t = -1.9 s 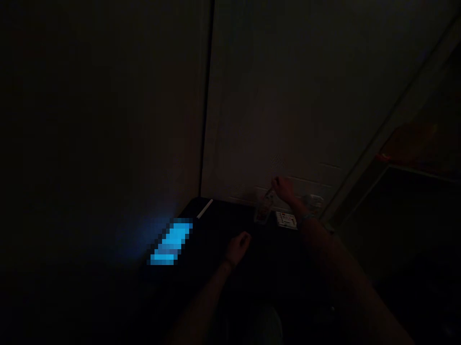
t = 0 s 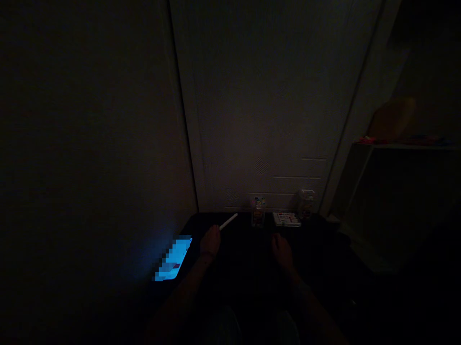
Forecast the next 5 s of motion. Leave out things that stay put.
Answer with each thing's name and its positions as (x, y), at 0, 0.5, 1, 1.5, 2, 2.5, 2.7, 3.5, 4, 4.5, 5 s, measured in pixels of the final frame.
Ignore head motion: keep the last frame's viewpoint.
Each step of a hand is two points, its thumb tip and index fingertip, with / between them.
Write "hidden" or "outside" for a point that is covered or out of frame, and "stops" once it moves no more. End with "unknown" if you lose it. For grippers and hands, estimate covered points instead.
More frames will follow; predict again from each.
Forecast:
white marker pen: (227, 223) (252, 247) stops
left hand: (220, 232)/(221, 235) (238, 240)/(241, 247) (241, 244)/(243, 249) (238, 242)/(242, 242) stops
right hand: (273, 239)/(271, 238) (269, 245)/(265, 247) (272, 243)/(269, 251) (270, 244)/(268, 242) (270, 244)/(268, 243) (269, 243)/(268, 245) (269, 244)/(268, 245) (269, 244)/(265, 242) stops

